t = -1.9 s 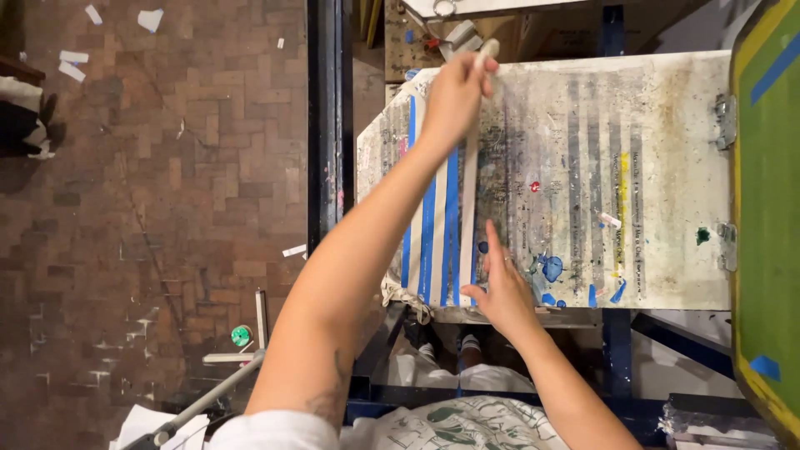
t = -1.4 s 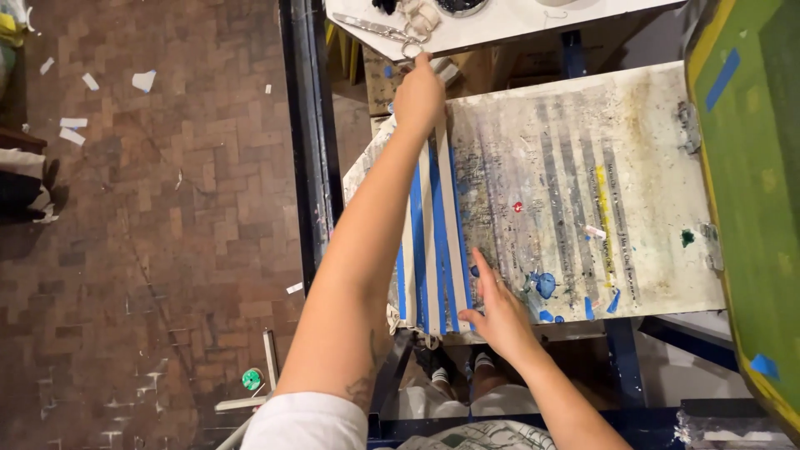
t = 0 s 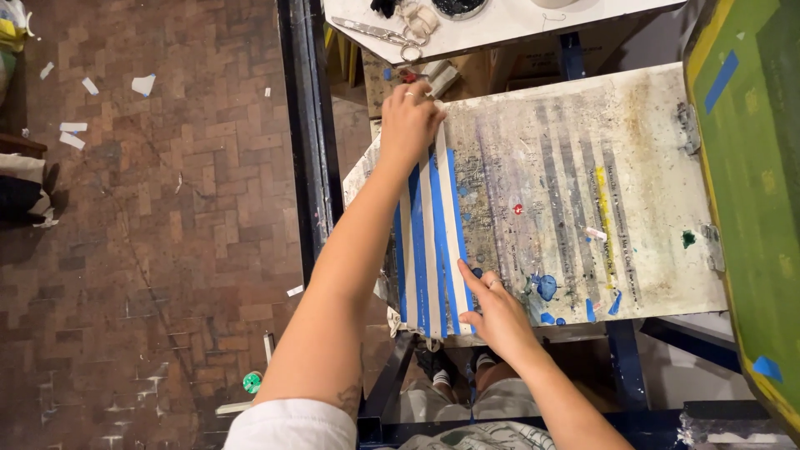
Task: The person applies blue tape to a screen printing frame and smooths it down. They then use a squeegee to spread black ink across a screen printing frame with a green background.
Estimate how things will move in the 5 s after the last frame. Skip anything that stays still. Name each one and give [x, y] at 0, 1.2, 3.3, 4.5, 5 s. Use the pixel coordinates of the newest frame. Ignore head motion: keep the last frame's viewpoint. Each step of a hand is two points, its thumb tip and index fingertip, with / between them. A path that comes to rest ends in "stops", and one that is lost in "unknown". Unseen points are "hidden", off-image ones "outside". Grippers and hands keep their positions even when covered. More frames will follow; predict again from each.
green screen printing frame: [754, 194] [754, 194] hidden [484, 264] [495, 245]
cream fabric ribbon: [450, 225] [455, 238] [446, 247] hidden hidden
left hand: [445, 116]/[433, 117] [458, 205]/[435, 129] [419, 306]/[365, 266] [319, 433]/[337, 411] [392, 379]/[410, 370]
right hand: [463, 318]/[463, 258] [471, 371]/[464, 317] unknown

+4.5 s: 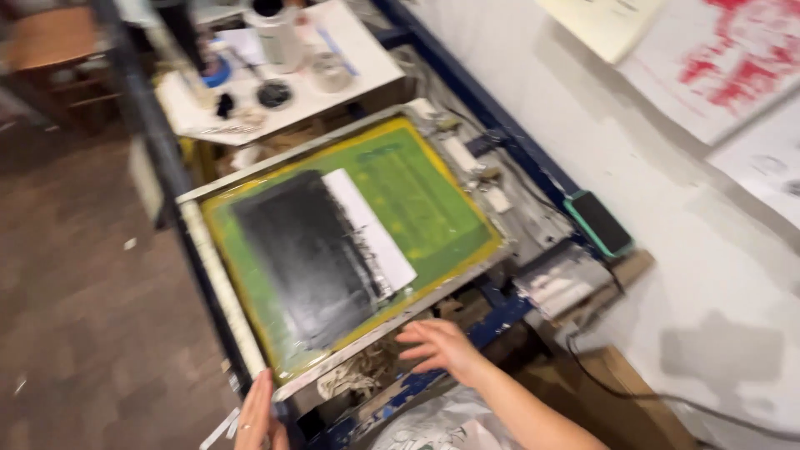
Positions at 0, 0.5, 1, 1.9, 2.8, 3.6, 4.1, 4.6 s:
metal squeegee: [565, 281] [559, 289] [286, 179] [292, 209] [353, 307] [288, 200] [272, 176] [298, 213]
left hand: [261, 426]/[268, 381] [307, 334]/[316, 313] [240, 200]/[209, 168] [278, 222]/[278, 217] [337, 322]/[335, 313] [275, 209]/[274, 208] [261, 181]/[262, 183] [287, 227]/[285, 220]
right hand: [428, 315]/[417, 327] [564, 292]/[566, 294] [307, 189]/[306, 170] [294, 227]/[302, 200] [360, 322]/[360, 297] [292, 215]/[291, 193] [277, 194]/[276, 172] [297, 232]/[307, 206]

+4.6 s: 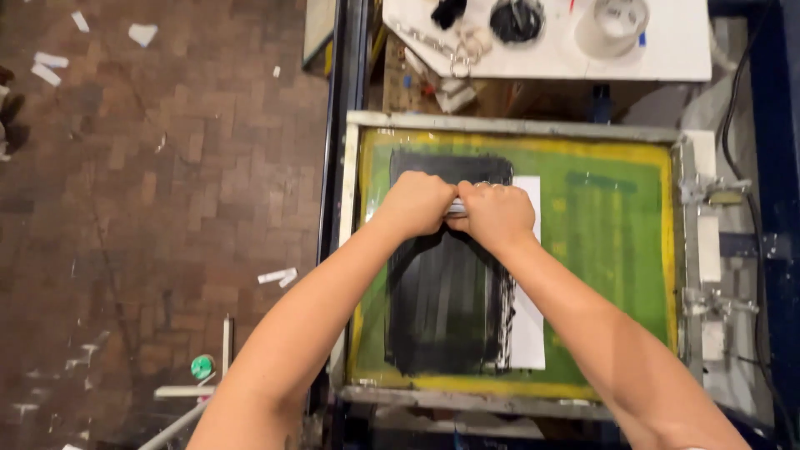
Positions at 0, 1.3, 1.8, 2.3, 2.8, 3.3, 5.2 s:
green screen printing frame: [516, 262] hidden hidden [503, 250] [503, 255] [506, 265] outside
metal squeegee: [458, 207] [447, 198] [442, 152] [441, 229] [429, 406] [472, 387] hidden
right hand: [444, 227]/[472, 204] [454, 205]/[474, 191] [449, 171]/[470, 147] [437, 231]/[474, 219] [452, 368]/[458, 374] [465, 357]/[491, 320] [609, 445]/outside

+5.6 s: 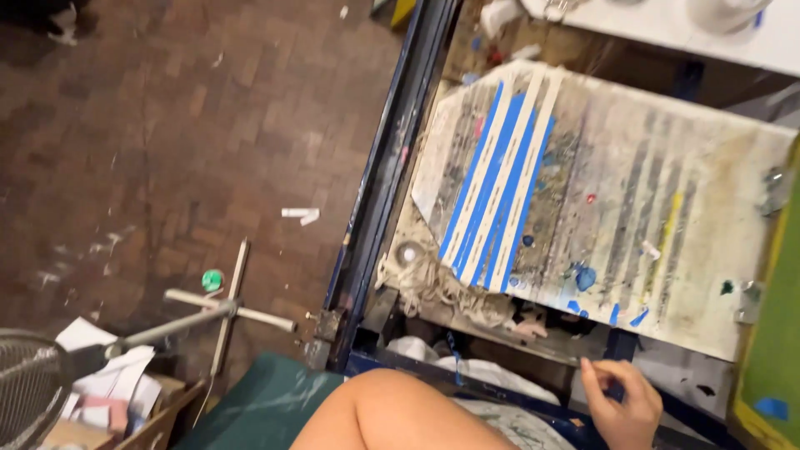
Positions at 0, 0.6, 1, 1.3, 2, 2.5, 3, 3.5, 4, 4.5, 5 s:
cream fabric ribbon: [480, 175] [480, 175] [480, 175] [479, 176] [491, 189] [481, 203] [486, 208] [466, 196] [462, 207] stops
right hand: [589, 360]/[594, 369] [561, 354]/[567, 359] [551, 353]/[557, 353] [511, 328]/[515, 324] [526, 129]/[504, 127] [587, 109]/[574, 108] [593, 109]/[582, 108] [448, 243]/[450, 227] [452, 234]/[460, 225] stops

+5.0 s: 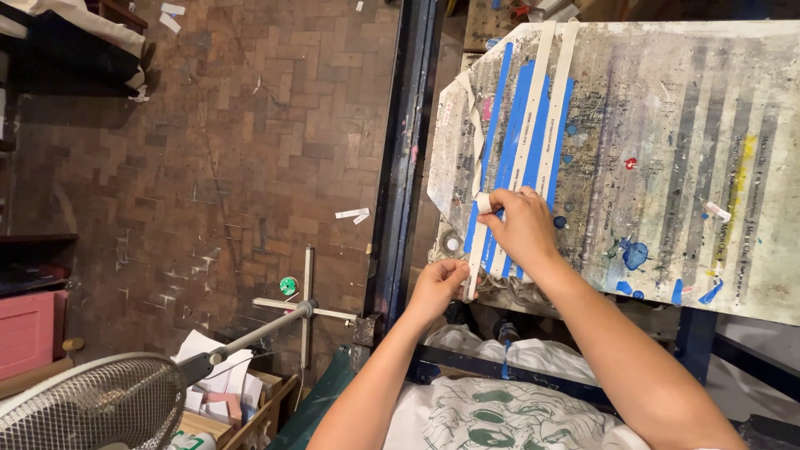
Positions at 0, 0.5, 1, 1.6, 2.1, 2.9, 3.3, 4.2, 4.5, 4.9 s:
cream fabric ribbon: [482, 199] [483, 199] [480, 201] [484, 202] [484, 203] [481, 202] [467, 193] [462, 168] [475, 164] [479, 164]
left hand: [472, 265]/[478, 267] [471, 266]/[476, 267] [469, 266]/[473, 268] [468, 271]/[472, 275] [468, 271]/[472, 274] [463, 240]/[461, 225] [475, 158]/[478, 166] [426, 150]/[423, 131] [493, 239]/[492, 229] [498, 83]/[492, 105]
right hand: [482, 222]/[490, 212] [480, 222]/[489, 211] [477, 237]/[489, 216] [477, 231]/[490, 223] [477, 230]/[491, 222] [478, 248]/[491, 219] [473, 249]/[489, 183] [474, 251]/[464, 196] [480, 246]/[482, 175] [474, 248]/[506, 175]

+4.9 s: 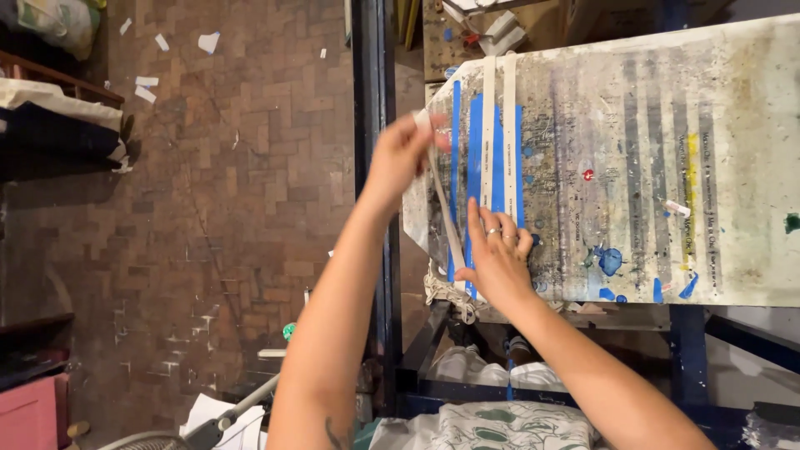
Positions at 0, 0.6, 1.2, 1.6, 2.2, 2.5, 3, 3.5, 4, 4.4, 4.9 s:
cream fabric ribbon: [441, 198] [458, 190] [459, 174] [459, 165] [459, 166] [460, 170] [459, 185] [460, 196] [459, 200] [459, 196] [460, 187]
left hand: [440, 127]/[438, 146] [470, 255]/[456, 246] [471, 79]/[474, 49] [474, 84]/[450, 16] [471, 89]/[454, 48] [469, 92]/[457, 83] [472, 171]/[464, 86] [463, 183]/[462, 97] [464, 184]/[452, 115] [468, 186]/[462, 81] [459, 226]/[462, 135]
right hand: [454, 276]/[470, 203] [458, 275]/[469, 261] [457, 274]/[465, 225] [452, 274]/[460, 219] [451, 277]/[459, 222] [452, 278]/[461, 214] [451, 280]/[460, 215] [450, 283]/[455, 221] [460, 317]/[454, 275] [462, 314]/[455, 276] [455, 278]/[463, 234]

